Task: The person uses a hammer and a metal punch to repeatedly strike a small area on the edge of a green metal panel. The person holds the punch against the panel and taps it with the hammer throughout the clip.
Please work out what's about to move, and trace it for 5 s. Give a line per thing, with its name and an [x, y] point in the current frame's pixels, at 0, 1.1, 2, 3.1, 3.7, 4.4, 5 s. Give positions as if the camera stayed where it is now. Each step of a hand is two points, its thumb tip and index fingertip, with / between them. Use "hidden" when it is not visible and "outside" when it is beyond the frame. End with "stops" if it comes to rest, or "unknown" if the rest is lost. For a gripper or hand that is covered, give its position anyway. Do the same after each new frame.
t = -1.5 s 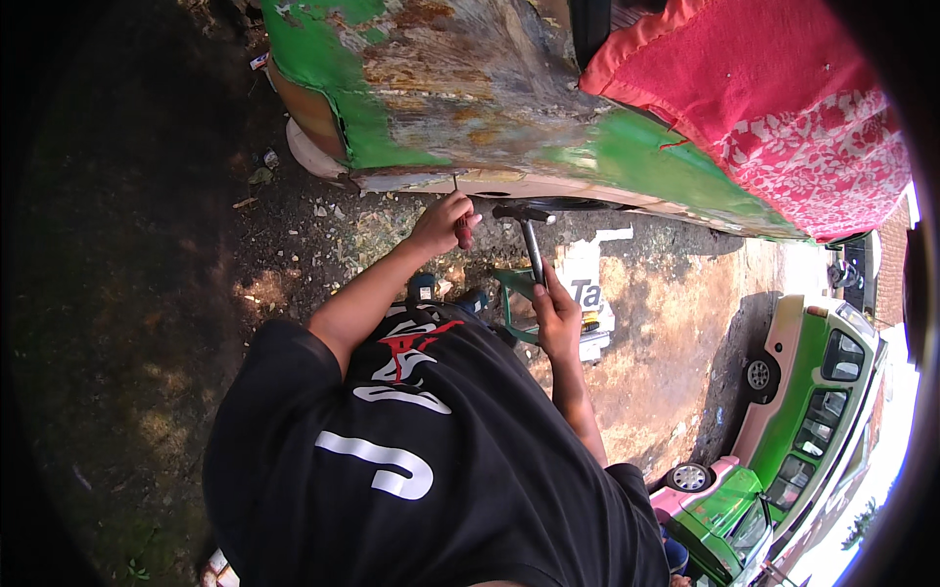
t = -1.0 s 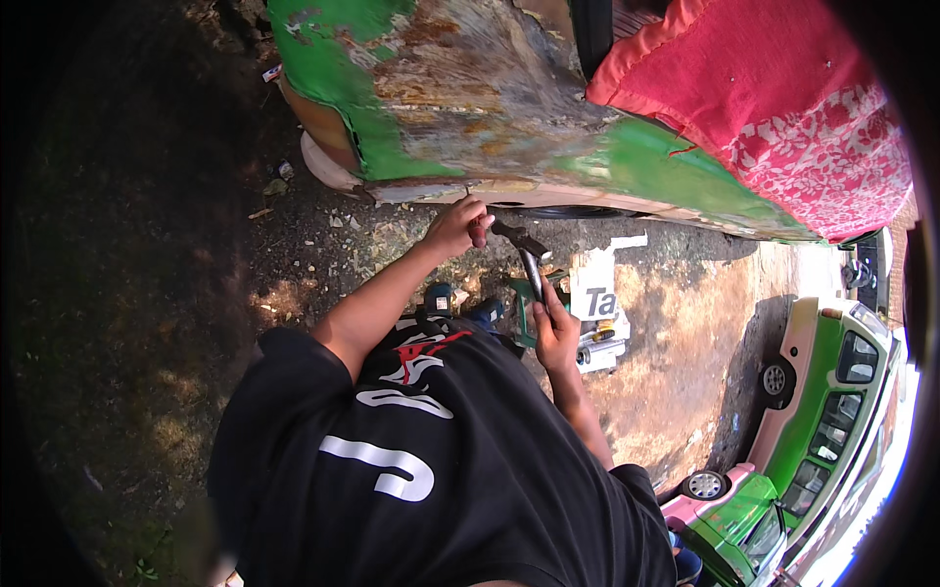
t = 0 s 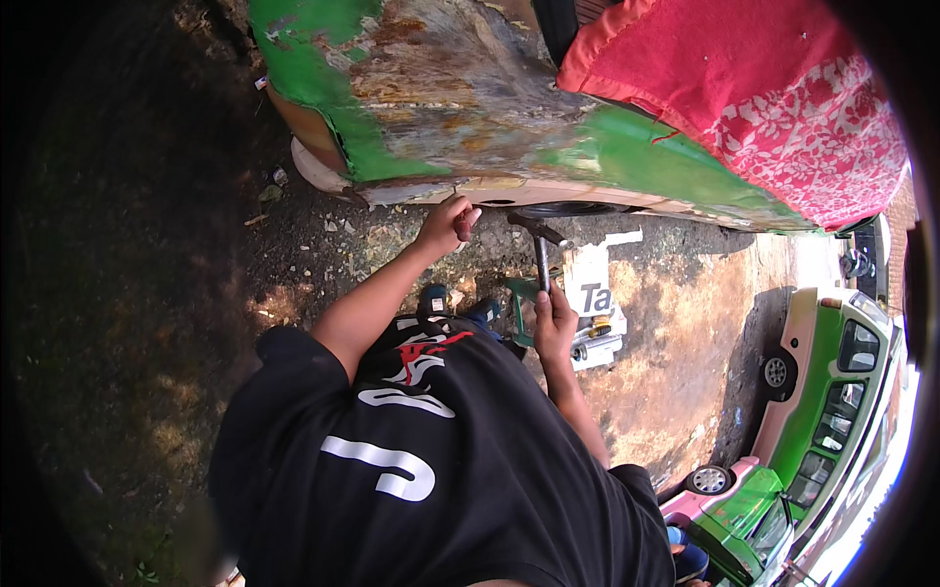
metal-handled hammer: [542, 263] [497, 247] [490, 257] [490, 239] [495, 242] [552, 246] [492, 246]
red-handled metal punch: [461, 217] [459, 204] [431, 208] [456, 181] [435, 206] [442, 204] [444, 191]
left hand: [479, 214]/[467, 215] [480, 189]/[473, 199] [454, 190]/[457, 189] [467, 172]/[470, 180] [454, 198]/[459, 202] [464, 190]/[468, 196] [463, 176]/[464, 185]
right hand: [540, 294]/[544, 278] [524, 292]/[519, 262] [507, 293]/[506, 259] [505, 277]/[506, 241] [511, 284]/[513, 248] [563, 276]/[565, 255] [528, 279]/[513, 251]

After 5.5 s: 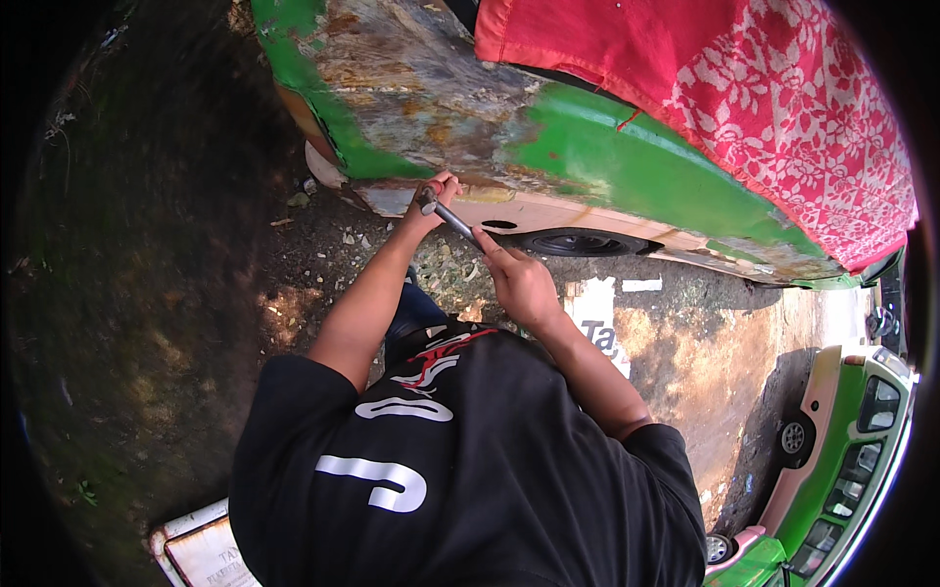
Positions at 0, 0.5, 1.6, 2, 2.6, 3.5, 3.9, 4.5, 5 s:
metal-handled hammer: [455, 223] [452, 225] [526, 210] [535, 222] [520, 223] [487, 216] [527, 224] [536, 238] [477, 231]
red-handled metal punch: [438, 188] [428, 184] [427, 212] [424, 212] [450, 194] [437, 184] [428, 203] [422, 216] [419, 204]
left hand: [455, 181]/[457, 192] [449, 178]/[449, 189] [444, 200]/[446, 206] [444, 195]/[447, 202] [469, 188]/[466, 195] [453, 182]/[452, 183] [444, 196]/[447, 198] [444, 194]/[449, 204] [443, 187]/[449, 194]
right hand: [488, 263]/[476, 230] [485, 261]/[474, 227] [540, 247]/[542, 216] [547, 264]/[551, 232] [537, 265]/[539, 233] [502, 255]/[499, 220] [537, 262]/[541, 232] [548, 274]/[552, 245] [494, 258]/[499, 248]

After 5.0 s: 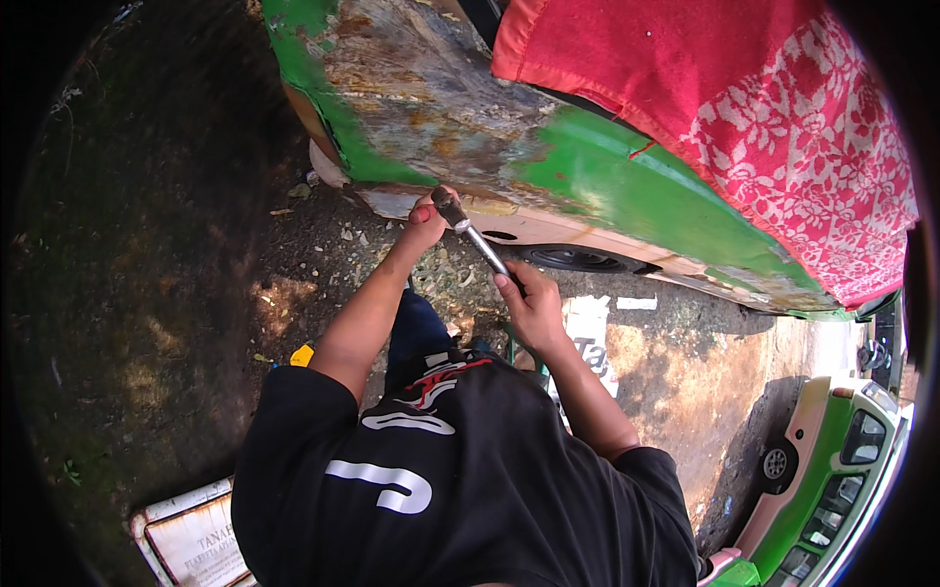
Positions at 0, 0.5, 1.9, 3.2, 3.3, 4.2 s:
metal-handled hammer: [482, 248] [471, 260] [432, 262] [585, 303] [586, 306] [555, 284]
red-handled metal punch: [426, 211] [442, 204] [433, 222] [520, 239] [518, 241] [424, 205]
left hand: [452, 197]/[457, 204] [462, 194]/[465, 199] [456, 202]/[465, 209] [526, 251]/[526, 240] [520, 251]/[520, 241] [445, 195]/[451, 201]
right hand: [497, 277]/[503, 267] [486, 286]/[492, 269] [479, 298]/[455, 267] [583, 339]/[593, 315] [584, 343]/[595, 319] [561, 319]/[566, 295]

